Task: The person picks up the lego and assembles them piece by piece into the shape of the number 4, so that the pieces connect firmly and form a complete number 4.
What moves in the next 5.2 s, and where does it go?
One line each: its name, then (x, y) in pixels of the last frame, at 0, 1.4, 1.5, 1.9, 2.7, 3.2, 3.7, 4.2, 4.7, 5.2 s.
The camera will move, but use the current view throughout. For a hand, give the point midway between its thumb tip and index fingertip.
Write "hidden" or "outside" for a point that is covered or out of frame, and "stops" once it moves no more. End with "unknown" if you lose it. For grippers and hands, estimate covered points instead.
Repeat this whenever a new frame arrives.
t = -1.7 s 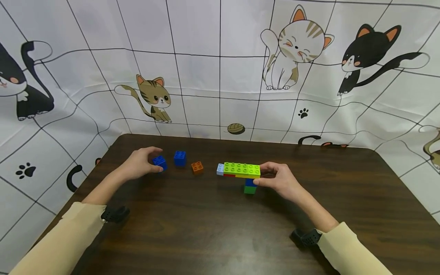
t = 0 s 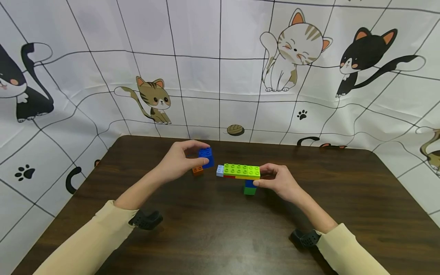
blue square lego brick: (206, 157) (254, 164) stops
left hand: (206, 153) (254, 161) (254, 162) (254, 162) (255, 165) (255, 164) (213, 143) (177, 147) (181, 153) (181, 156)

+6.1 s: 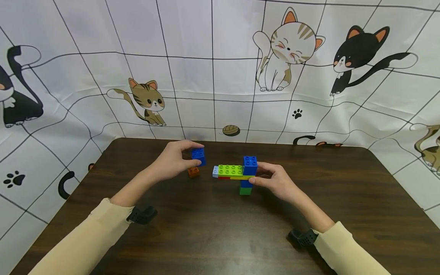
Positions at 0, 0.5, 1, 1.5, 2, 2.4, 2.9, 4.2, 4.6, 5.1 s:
blue square lego brick: (199, 157) (219, 162) (223, 163) (223, 163) (224, 164) (225, 164) stops
left hand: (199, 154) (220, 161) (223, 162) (223, 162) (223, 162) (223, 163) (224, 164) (188, 163) (190, 168) (193, 170)

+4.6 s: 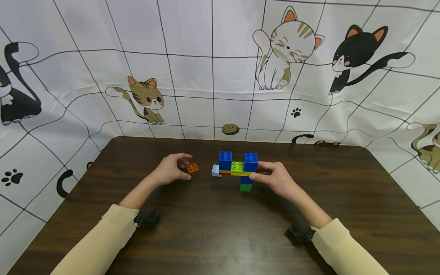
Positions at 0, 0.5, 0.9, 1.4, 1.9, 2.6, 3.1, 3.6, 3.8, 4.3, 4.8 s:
orange lego brick: (192, 168) (194, 168) (193, 166) (204, 152) (217, 142) (247, 145) (251, 153) stops
left hand: (190, 167) (192, 168) (193, 165) (202, 152) (217, 142) (246, 145) (249, 153) (248, 153) (249, 154) (251, 155) (248, 151)

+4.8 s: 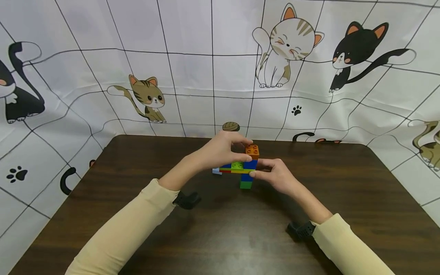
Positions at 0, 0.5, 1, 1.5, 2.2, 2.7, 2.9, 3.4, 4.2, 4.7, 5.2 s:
light blue lego brick: (216, 171) (216, 171) (216, 171) (216, 168) (204, 152) (211, 147) (216, 148) (221, 149) stops
left hand: (248, 149) (208, 143) (215, 160) (216, 167) (204, 151) (210, 147) (215, 147) (220, 149) stops

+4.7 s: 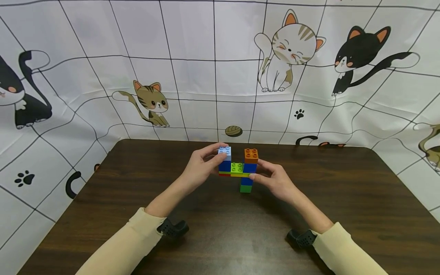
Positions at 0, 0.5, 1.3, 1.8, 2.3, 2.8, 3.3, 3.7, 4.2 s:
blue square lego brick: (250, 168) (250, 168) (250, 168) (250, 168) (250, 165) (248, 155) (246, 154) (243, 155) (243, 158)
blue square lego brick: (225, 166) (225, 166) (225, 166) (225, 166) (225, 163) (225, 154) (224, 152) (222, 155) (222, 158)
orange lego brick: (251, 156) (251, 156) (251, 156) (251, 156) (251, 153) (248, 144) (246, 144) (243, 147) (242, 151)
light blue lego brick: (225, 154) (226, 155) (225, 154) (225, 154) (226, 151) (226, 143) (225, 143) (223, 148) (223, 151)
lego assembly with lime green plate: (239, 173) (240, 173) (240, 172) (240, 173) (239, 172) (239, 164) (238, 163) (237, 165) (237, 167)
left hand: (224, 151) (226, 153) (224, 156) (219, 163) (219, 163) (219, 157) (219, 159) (218, 163) (218, 164)

